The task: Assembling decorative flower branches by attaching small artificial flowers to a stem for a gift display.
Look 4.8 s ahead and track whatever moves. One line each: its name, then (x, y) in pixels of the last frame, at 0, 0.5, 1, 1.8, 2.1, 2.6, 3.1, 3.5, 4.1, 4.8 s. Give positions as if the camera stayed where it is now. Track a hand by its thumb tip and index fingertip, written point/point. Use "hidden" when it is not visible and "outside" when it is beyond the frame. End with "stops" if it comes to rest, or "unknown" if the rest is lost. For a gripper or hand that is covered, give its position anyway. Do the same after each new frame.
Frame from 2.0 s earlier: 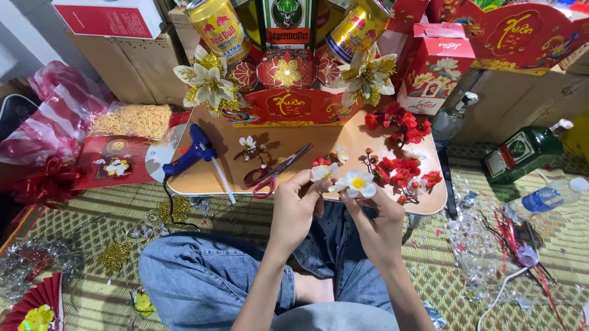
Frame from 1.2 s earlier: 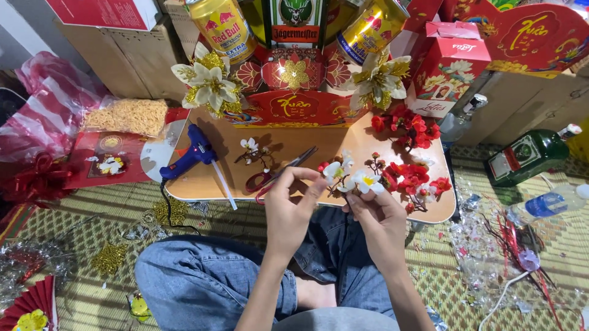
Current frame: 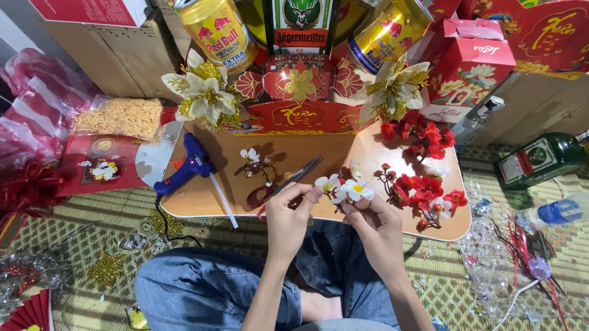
white blossom branch with yellow centres: (346, 189) (346, 190) (353, 199) (361, 247) (361, 250) (358, 230) (352, 217) (350, 230) (355, 238) (367, 254)
left hand: (322, 190)/(322, 196) (296, 180)/(304, 190) (326, 202)/(324, 188) (354, 222)/(353, 225) (363, 229)/(361, 234) (359, 226)/(362, 220) (354, 215)/(356, 213) (337, 207)/(337, 215) (356, 227)/(354, 228) (351, 226)/(347, 232)
right hand: (348, 211)/(348, 209) (351, 211)/(352, 211) (352, 222)/(355, 218) (365, 232)/(364, 212) (357, 233)/(357, 226) (364, 221)/(362, 219) (359, 214)/(355, 213) (364, 215)/(359, 219) (369, 220)/(362, 223) (364, 240)/(364, 235)

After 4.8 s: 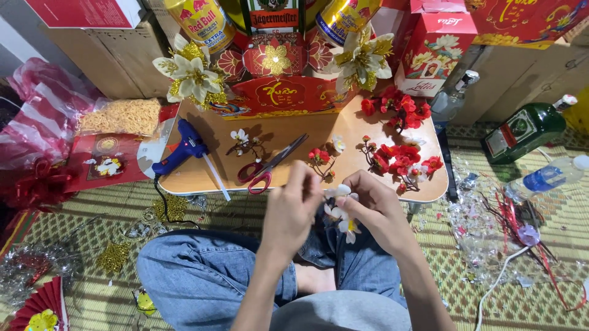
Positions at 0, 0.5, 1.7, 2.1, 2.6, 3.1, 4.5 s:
white blossom branch with yellow centres: (342, 211) (346, 212) (358, 203) (354, 205) (349, 215) (354, 219) (350, 213)
left hand: (320, 179)/(319, 187) (335, 196)/(340, 193) (312, 183)/(308, 193) (339, 186)/(341, 180) (331, 181)/(331, 195) (340, 200)/(339, 203) (335, 199)/(336, 198)
right hand: (339, 199)/(340, 195) (342, 198)/(347, 192) (361, 190)/(364, 186) (355, 183)/(354, 188) (350, 192)/(347, 196) (353, 192)/(347, 197) (348, 188)/(344, 197)

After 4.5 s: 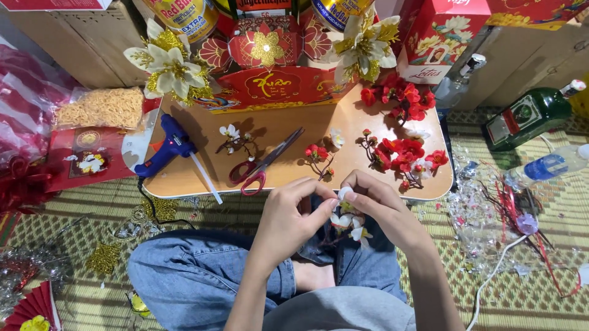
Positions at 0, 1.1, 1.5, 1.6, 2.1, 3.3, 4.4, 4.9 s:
white blossom branch with yellow centres: (349, 218) (334, 173) (352, 182) (350, 183) (359, 175) (327, 185) (329, 192) (335, 188)
left hand: (332, 204)/(334, 203) (320, 183)/(319, 194) (337, 195)/(335, 204) (333, 197)/(334, 204) (324, 187)/(328, 182) (315, 174)/(312, 163) (314, 194)/(305, 196) (294, 177)/(291, 185)
right hand: (346, 190)/(342, 199) (348, 183)/(362, 174) (372, 168)/(370, 176) (372, 169)/(371, 180) (379, 164)/(372, 161) (347, 187)/(344, 186) (351, 186)/(344, 187) (357, 182)/(352, 183)

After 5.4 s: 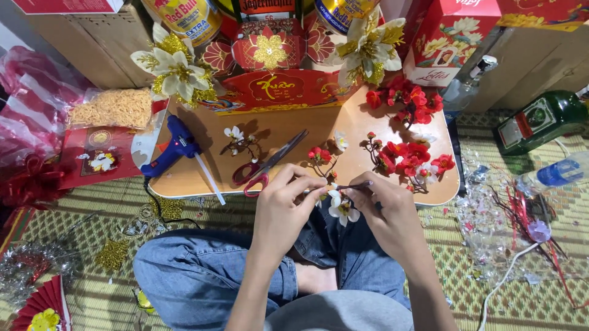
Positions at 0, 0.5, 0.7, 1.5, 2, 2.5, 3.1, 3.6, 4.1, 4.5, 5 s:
white blossom branch with yellow centres: (341, 200) (349, 198) (352, 197) (383, 186) (379, 186) (368, 183) (365, 181) (356, 178) (341, 188) (337, 186) (343, 165)
left hand: (326, 191)/(326, 187) (328, 179)/(328, 187) (330, 180)/(329, 189) (325, 187)/(330, 196) (311, 190)/(299, 196) (322, 194)/(327, 192) (342, 201)/(348, 201) (327, 203)/(335, 204) (322, 180)/(326, 179) (317, 178)/(317, 172) (326, 184)/(329, 182)
right hand: (352, 188)/(348, 192) (370, 182)/(358, 190) (372, 180)/(360, 178) (370, 183)/(362, 185) (372, 189)/(361, 177) (365, 196)/(356, 177) (367, 186)/(350, 184) (356, 185)/(345, 182) (344, 197)/(335, 193) (346, 196)/(346, 194) (343, 196)/(349, 166)

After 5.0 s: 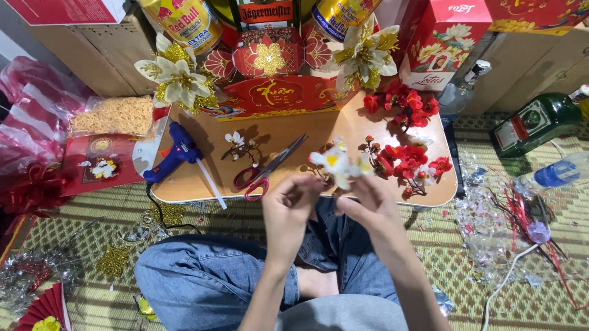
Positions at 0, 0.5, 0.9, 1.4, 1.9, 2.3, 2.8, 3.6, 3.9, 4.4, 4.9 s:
white blossom branch with yellow centres: (339, 166) (407, 199) (434, 202) (457, 204) (438, 198) (388, 176) (347, 152) (320, 123) (246, 127) (222, 123) (223, 127)
left hand: (322, 185)/(325, 184) (276, 241)/(273, 244) (271, 227)/(272, 226) (265, 214)/(266, 208) (261, 206)/(262, 198) (316, 223)/(315, 217) (352, 170)/(347, 141) (308, 150)/(308, 125) (247, 143)/(246, 129) (222, 136)/(216, 123) (289, 138)/(286, 138)
right hand: (339, 198)/(344, 168) (384, 202)/(370, 205) (408, 208)/(397, 203) (429, 207)/(412, 204) (410, 208)/(395, 199) (373, 195)/(374, 188) (345, 181)/(348, 155) (323, 155)/(322, 150) (358, 154)/(349, 158) (350, 152)/(351, 145) (335, 140)/(334, 146)

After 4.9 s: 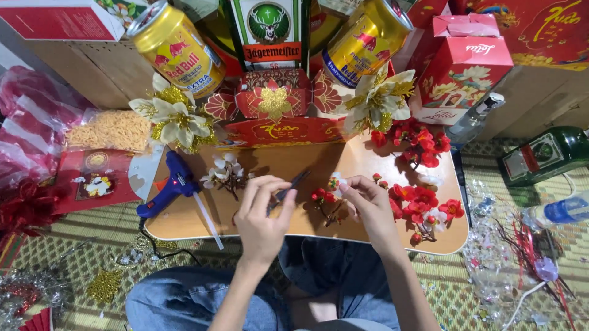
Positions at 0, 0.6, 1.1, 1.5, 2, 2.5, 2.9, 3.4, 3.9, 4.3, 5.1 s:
single small white blossom: (338, 185) (331, 213) (334, 220) (332, 218) (291, 199) (260, 174) stops
small red blossom sprig: (324, 200) (324, 200) (324, 200) (324, 200) (324, 200) (325, 202) (320, 211) (319, 205) (293, 170) (228, 98) outside
left hand: (294, 190)/(291, 191) (328, 229)/(323, 214) (337, 235)/(333, 222) (328, 229)/(328, 227) (293, 200)/(292, 204) (267, 189)/(261, 186) (327, 222)/(322, 199) (321, 221)/(312, 188) (290, 189)/(276, 176) (224, 122)/(196, 124) outside
right hand: (343, 186)/(341, 191) (340, 215)/(334, 218) (342, 220)/(335, 221) (344, 221)/(332, 223) (362, 201)/(355, 202) (338, 230)/(341, 218) (338, 215)/(340, 211) (344, 218)/(347, 208) (341, 222)/(346, 203) (348, 213)/(350, 201) (379, 204)/(363, 200)

